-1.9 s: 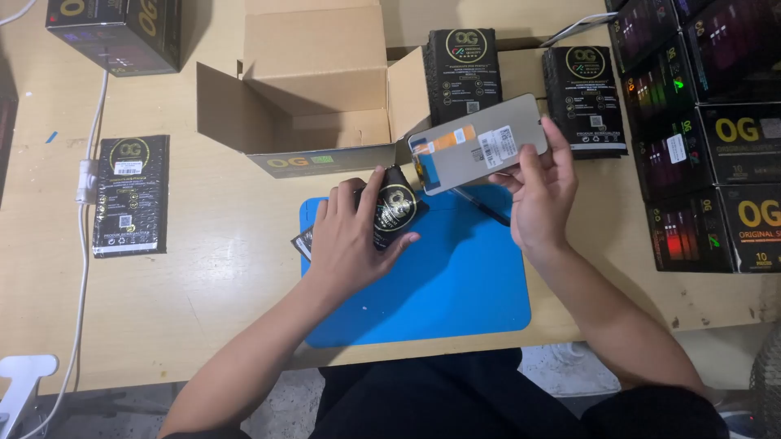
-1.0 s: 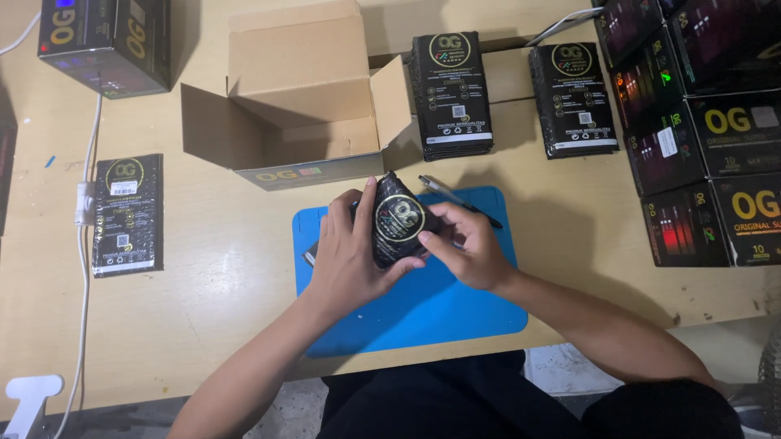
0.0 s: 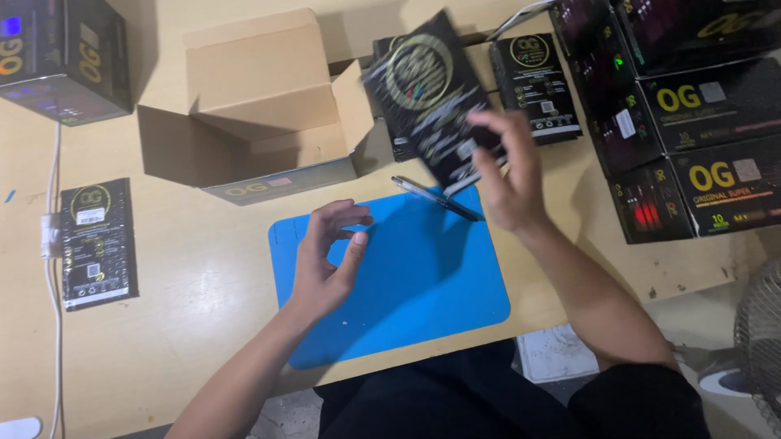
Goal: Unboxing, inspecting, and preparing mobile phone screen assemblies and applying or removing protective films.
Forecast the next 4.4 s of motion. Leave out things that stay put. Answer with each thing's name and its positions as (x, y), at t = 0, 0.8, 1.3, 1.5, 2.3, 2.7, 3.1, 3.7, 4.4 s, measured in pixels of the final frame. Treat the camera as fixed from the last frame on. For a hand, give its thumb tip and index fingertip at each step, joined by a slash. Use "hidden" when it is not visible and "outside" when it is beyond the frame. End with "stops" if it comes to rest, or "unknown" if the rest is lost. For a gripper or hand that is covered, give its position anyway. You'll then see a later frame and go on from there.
black OG bubble pouch: (437, 105) (537, 84) stops
black OG bubble pouch: (412, 86) (412, 86) (411, 90) (431, 94) (308, 227) (344, 228) (359, 227) (359, 225) (341, 227)
phone screen assembly with orange flex cable: hidden hidden hidden hidden hidden hidden hidden (430, 182) (475, 159)
left hand: (363, 234)/(354, 203) (371, 241)/(371, 223) (371, 238)/(372, 224) (373, 240)/(374, 228) (357, 274)/(303, 199) (381, 277)/(320, 202) (382, 255)/(346, 198) (377, 253)/(361, 194) (363, 263)/(351, 209)
right hand: (476, 150)/(468, 117) (524, 108)/(558, 78) (443, 132)/(454, 115) (474, 125)/(476, 108) (392, 253)/(378, 248) (393, 266)/(376, 244) (441, 218)/(420, 197) (431, 187)/(441, 202) (522, 107)/(509, 125)

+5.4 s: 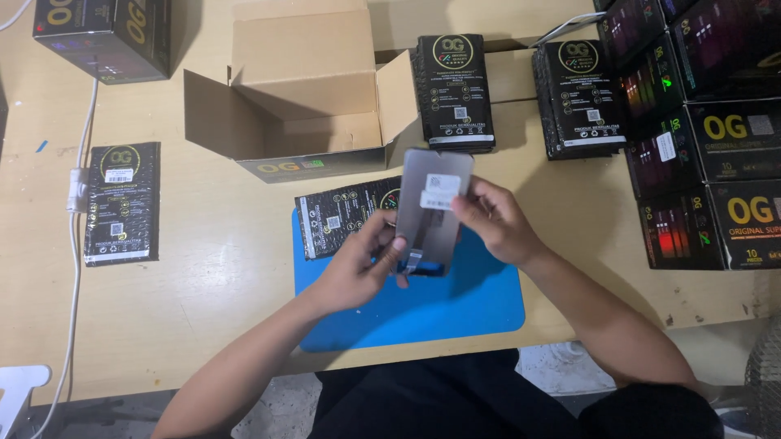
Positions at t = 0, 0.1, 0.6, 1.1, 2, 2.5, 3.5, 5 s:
phone screen assembly with orange flex cable: (432, 212) (417, 196) (401, 184) (413, 172) (409, 171) (415, 171) (484, 117) (438, 144)
left hand: (403, 245)/(417, 230) (393, 234)/(405, 213) (400, 238)/(400, 207) (420, 257)/(421, 264) (414, 255)/(412, 266) (418, 258)/(414, 252) (420, 266)/(421, 228) (418, 271)/(426, 269)
right hand: (446, 195)/(444, 209) (434, 225)/(433, 230) (431, 235)/(432, 237) (434, 232)/(435, 234) (430, 231)/(425, 226) (420, 237)/(428, 232) (486, 173)/(478, 161) (454, 193)/(447, 185)

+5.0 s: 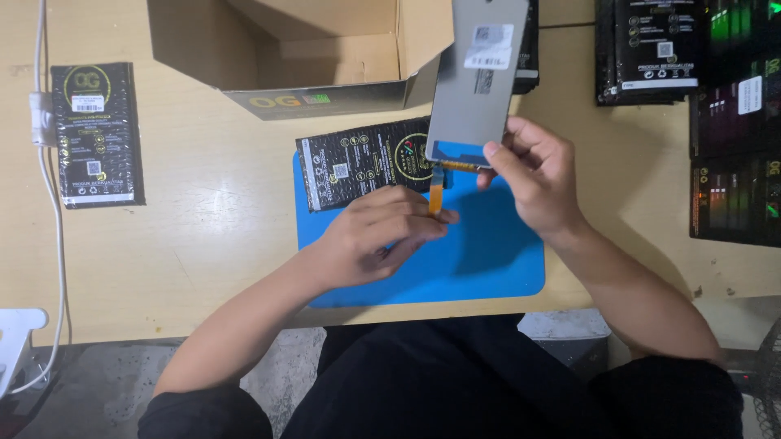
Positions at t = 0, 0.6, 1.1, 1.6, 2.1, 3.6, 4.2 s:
phone screen assembly with orange flex cable: (478, 79) (437, 149) (423, 193) (456, 167) (408, 144) (440, 153) (438, 132)
clear printed protective film: hidden hidden hidden hidden (408, 144) (440, 154) (449, 220)
left hand: (442, 238)/(454, 237) (427, 215)/(444, 223) (430, 228)/(440, 229) (442, 225)/(447, 224) (343, 161)/(342, 156) (412, 187)/(412, 150) (392, 192)/(396, 142)
right hand: (489, 144)/(480, 133) (463, 197)/(449, 191) (456, 216)/(433, 233) (459, 224)/(438, 204) (488, 153)/(511, 115) (451, 203)/(455, 209) (530, 229)/(535, 228)

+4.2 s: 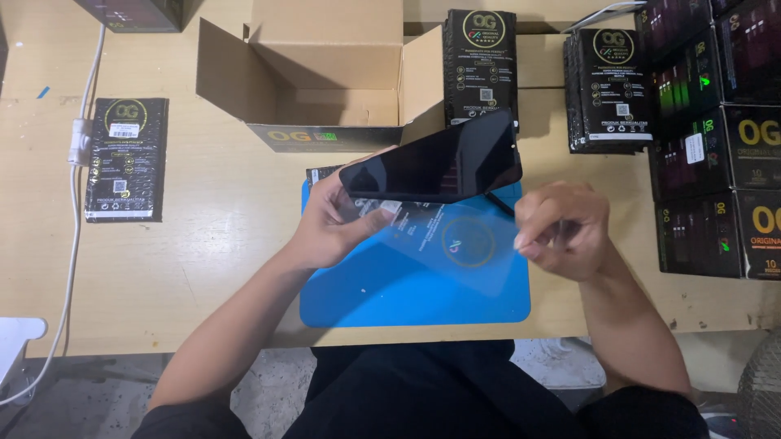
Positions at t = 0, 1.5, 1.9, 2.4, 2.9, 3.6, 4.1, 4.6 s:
phone screen assembly with orange flex cable: (433, 161) (423, 162) (420, 164) (423, 185) (430, 223) (429, 221) (430, 217) (433, 215)
clear printed protective film: (442, 237) (427, 229) (423, 228) (429, 184) (432, 209) (427, 204) (436, 192) (439, 191)
left hand: (393, 210)/(398, 167) (373, 216)/(378, 143) (380, 216)/(383, 145) (383, 203)/(406, 168) (375, 217)/(404, 209) (371, 187)/(396, 191) (378, 191)/(402, 196) (381, 193)/(399, 205)
right hand: (512, 247)/(516, 247) (512, 212)/(511, 212) (505, 213)/(504, 213) (505, 189)/(508, 192) (507, 175)/(503, 187) (510, 198)/(509, 206) (519, 178)/(512, 187) (523, 170)/(516, 177)

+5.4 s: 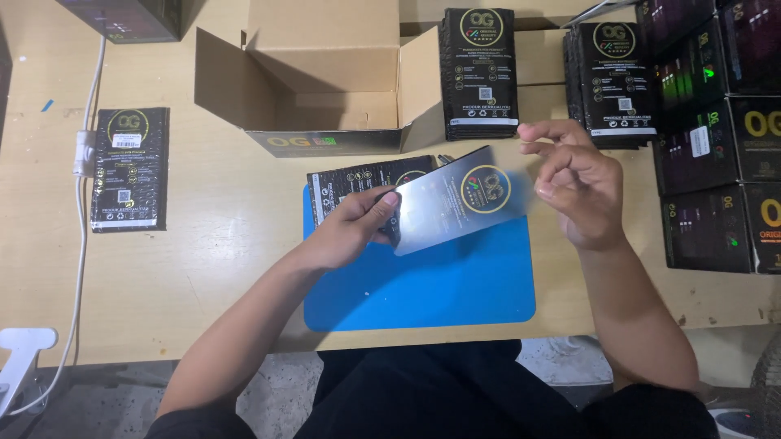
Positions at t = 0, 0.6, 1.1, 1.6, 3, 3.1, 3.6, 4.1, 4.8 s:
phone screen assembly with orange flex cable: (449, 202) (431, 175) (438, 163) (442, 166) (449, 202) (441, 211) (436, 228) (434, 204) (433, 201)
clear printed protective film: (456, 201) (431, 175) (438, 163) (442, 166) (449, 202) (441, 211) (436, 228) (434, 204) (433, 201)
left hand: (393, 199)/(411, 196) (379, 184)/(407, 174) (386, 188)/(412, 164) (389, 199)/(414, 175) (423, 221)/(425, 217) (432, 222)/(433, 214) (415, 221)/(405, 256) (420, 226)/(427, 223) (416, 226)/(425, 210)
right hand: (540, 185)/(543, 191) (569, 132)/(570, 145) (432, 235)/(418, 206) (445, 218)/(424, 198) (467, 189)/(460, 176) (459, 196)/(449, 181) (451, 212)/(440, 200) (472, 191)/(451, 152) (454, 199)/(440, 197)

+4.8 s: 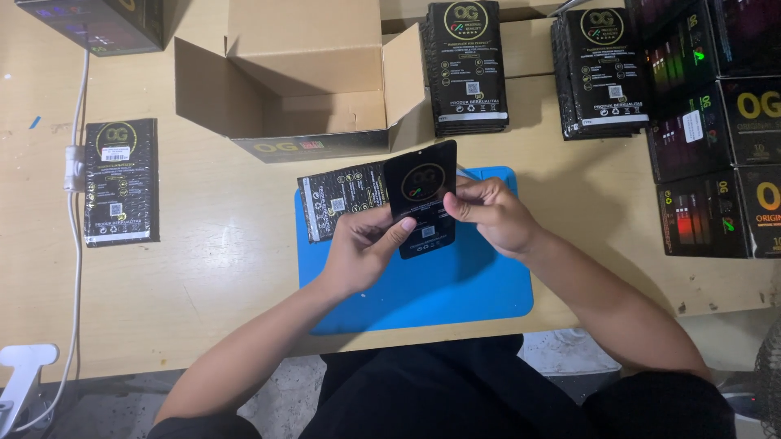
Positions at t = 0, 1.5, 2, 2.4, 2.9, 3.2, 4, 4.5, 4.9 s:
phone screen assembly with orange flex cable: (422, 199) (397, 180) (404, 183) (397, 179) (396, 178) (377, 167) (386, 177) (422, 243) (433, 219)
clear printed protective film: (422, 199) (397, 180) (404, 183) (397, 179) (396, 178) (377, 167) (386, 177) hidden hidden
left hand: (406, 225)/(414, 209) (392, 208)/(395, 188) (399, 213)/(402, 195) (395, 205)/(397, 187) (387, 207)/(390, 192) (378, 198)/(383, 182) (369, 189)/(386, 175) (435, 244)/(453, 236) (415, 223)/(439, 219)
right hand: (442, 197)/(429, 195) (425, 214)/(413, 198) (433, 197)/(419, 207) (420, 219)/(416, 211) (448, 197)/(433, 203) (419, 220)/(412, 214) (461, 178)/(427, 163) (440, 213)/(442, 196) (445, 188)/(444, 188)

